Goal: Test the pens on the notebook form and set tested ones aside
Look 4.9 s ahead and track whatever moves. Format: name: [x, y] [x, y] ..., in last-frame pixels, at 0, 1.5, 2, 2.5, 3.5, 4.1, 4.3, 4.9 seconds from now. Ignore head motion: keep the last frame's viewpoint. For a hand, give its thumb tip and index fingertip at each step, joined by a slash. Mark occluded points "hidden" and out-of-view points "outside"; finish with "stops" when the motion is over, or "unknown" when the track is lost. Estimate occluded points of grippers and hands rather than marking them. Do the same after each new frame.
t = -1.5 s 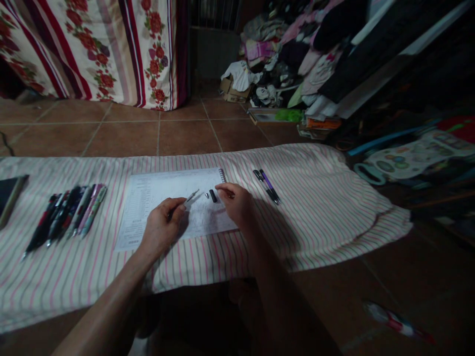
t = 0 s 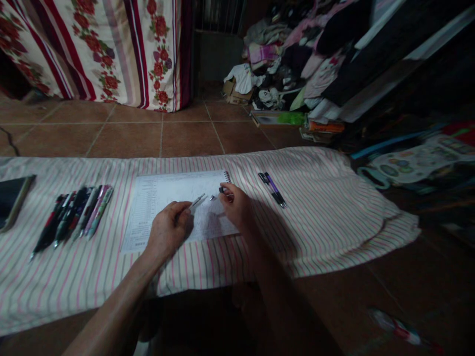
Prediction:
black pen grip sleeve: [222, 190] [212, 195] [212, 196] [211, 196] [210, 196] [206, 198] stops
left hand: [189, 210]/[192, 206] [196, 213]/[200, 208] [197, 213]/[200, 207] [197, 213]/[201, 207] [196, 213]/[199, 207] [196, 212]/[198, 204] [198, 210]/[198, 201] [195, 217]/[200, 212]
right hand: [221, 195]/[219, 186] [214, 192]/[214, 186] [215, 192]/[215, 187] [214, 191]/[216, 187] [213, 192]/[214, 187] [209, 196]/[210, 190] [207, 197]/[209, 191] [206, 198]/[206, 192]

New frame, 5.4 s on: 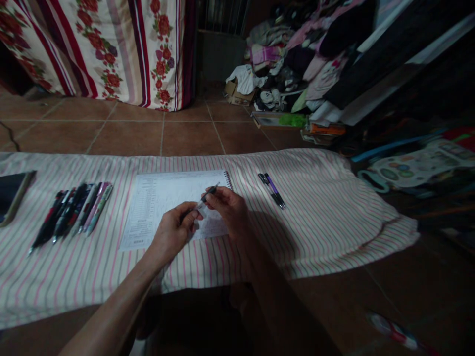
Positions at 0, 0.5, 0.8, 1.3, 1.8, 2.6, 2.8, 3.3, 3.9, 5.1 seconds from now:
clear-barreled pen: [198, 207] [200, 205] [202, 207] [198, 206] [196, 206] [183, 201] [174, 198] [173, 201] [182, 204] hidden
black pen grip sleeve: [207, 195] [210, 191] [210, 192] [207, 192] [205, 192] [191, 189] [180, 184] [181, 188] [191, 192] hidden
silver pen tip cone: hidden hidden hidden hidden hidden hidden [212, 198] [210, 196] [213, 188] [220, 189]
left hand: [199, 212]/[202, 211] [203, 211]/[204, 215] [204, 212]/[207, 216] [200, 212]/[203, 213] [196, 213]/[200, 212] [183, 208]/[187, 207] [176, 203]/[178, 202] [175, 205]/[177, 204] [183, 210]/[186, 204] unknown
right hand: [206, 195]/[207, 192] [206, 193]/[205, 190] [214, 190]/[205, 185] [204, 192]/[203, 191] [202, 192]/[200, 187] [206, 185]/[199, 186] [211, 188]/[209, 183] [214, 201]/[208, 197] [215, 188]/[212, 186] [223, 187]/[222, 183]

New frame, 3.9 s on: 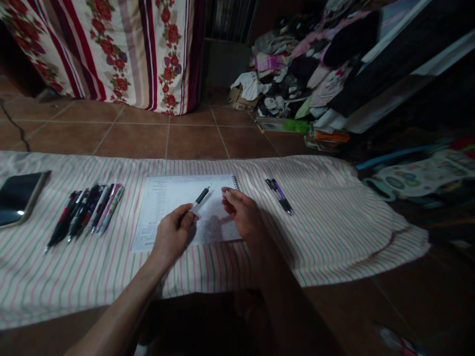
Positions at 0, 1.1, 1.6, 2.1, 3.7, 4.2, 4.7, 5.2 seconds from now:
clear-barreled pen: [193, 208] hidden hidden [209, 214] hidden hidden [205, 213] [204, 213]
black pen grip sleeve: [202, 196] hidden hidden [218, 205] hidden hidden [214, 206] [214, 205]
right hand: [226, 193]/[223, 191] [233, 193]/[233, 189] [232, 193]/[231, 189] [232, 194]/[230, 190] [226, 195]/[225, 192] [225, 195]/[223, 193] [224, 195]/[222, 194] [223, 195]/[223, 199]

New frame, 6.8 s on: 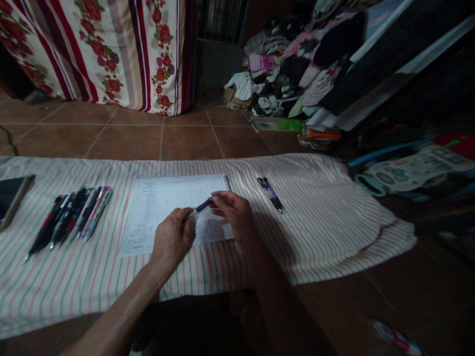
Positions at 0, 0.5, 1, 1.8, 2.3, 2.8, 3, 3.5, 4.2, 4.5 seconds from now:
black pen grip sleeve: [203, 206] [203, 205] [202, 209] [201, 215] [199, 215] [196, 211] [196, 211] [200, 212] [200, 204] [201, 202]
right hand: [212, 196]/[212, 195] [211, 198]/[212, 199] [209, 199]/[213, 207] [206, 201]/[213, 223] [203, 204]/[204, 222] [205, 210]/[203, 206] [205, 209]/[206, 209] [207, 207]/[208, 214] [210, 194]/[210, 208] [211, 190]/[203, 196]

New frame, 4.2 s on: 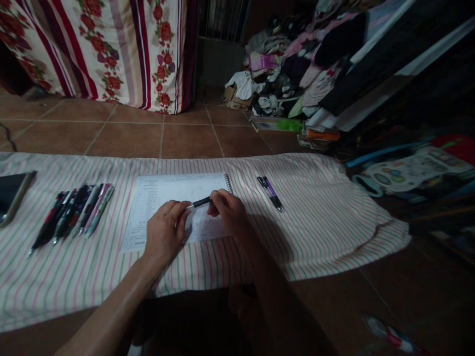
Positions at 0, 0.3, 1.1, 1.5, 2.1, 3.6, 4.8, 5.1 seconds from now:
left hand: [188, 211]/[192, 206] [193, 214]/[195, 209] [200, 215]/[201, 217] [201, 214]/[203, 216] [189, 212]/[191, 207] [196, 212]/[197, 210] stops
right hand: [211, 192]/[211, 206] [213, 188]/[204, 194] [206, 192]/[199, 190] [206, 192]/[199, 190] [206, 191]/[202, 190] [210, 188]/[207, 190] stops

